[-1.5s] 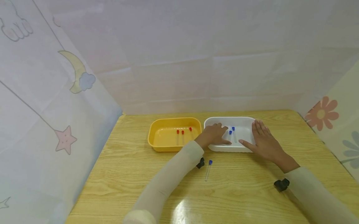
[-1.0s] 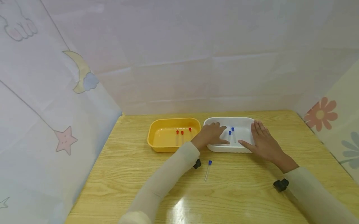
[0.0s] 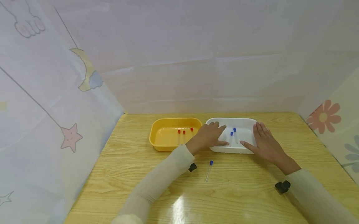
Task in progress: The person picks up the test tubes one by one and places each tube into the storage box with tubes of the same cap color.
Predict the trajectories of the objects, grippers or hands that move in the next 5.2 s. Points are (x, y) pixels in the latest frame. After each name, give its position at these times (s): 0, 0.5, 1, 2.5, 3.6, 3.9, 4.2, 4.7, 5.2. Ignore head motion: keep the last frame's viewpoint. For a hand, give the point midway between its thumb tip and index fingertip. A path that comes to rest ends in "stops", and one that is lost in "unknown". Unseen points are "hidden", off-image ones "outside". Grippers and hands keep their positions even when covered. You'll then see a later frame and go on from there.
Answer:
left hand: (232, 136) (232, 138) (232, 140) (224, 145) (220, 158) (219, 162) (218, 166) (215, 171) (214, 173)

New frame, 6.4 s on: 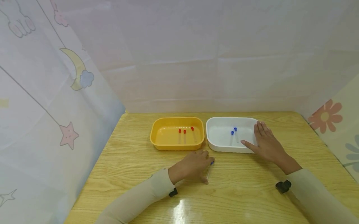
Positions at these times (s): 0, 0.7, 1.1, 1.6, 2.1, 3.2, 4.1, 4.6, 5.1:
clear test tube with blue cap: (210, 171) (209, 170) (209, 171) (210, 169) (213, 169) (218, 165) (221, 159) (223, 154) (223, 151)
left hand: (215, 173) (213, 173) (213, 173) (213, 172) (216, 172) (223, 166) (226, 160) (228, 155) (228, 151)

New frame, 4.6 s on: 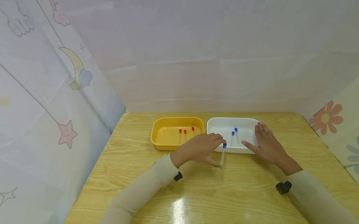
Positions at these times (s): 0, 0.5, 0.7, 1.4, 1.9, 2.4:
clear test tube with blue cap: (223, 155) (224, 152) (224, 150) (224, 143) (224, 138) (224, 136)
left hand: (228, 156) (229, 152) (229, 150) (229, 144) (229, 140) (229, 137)

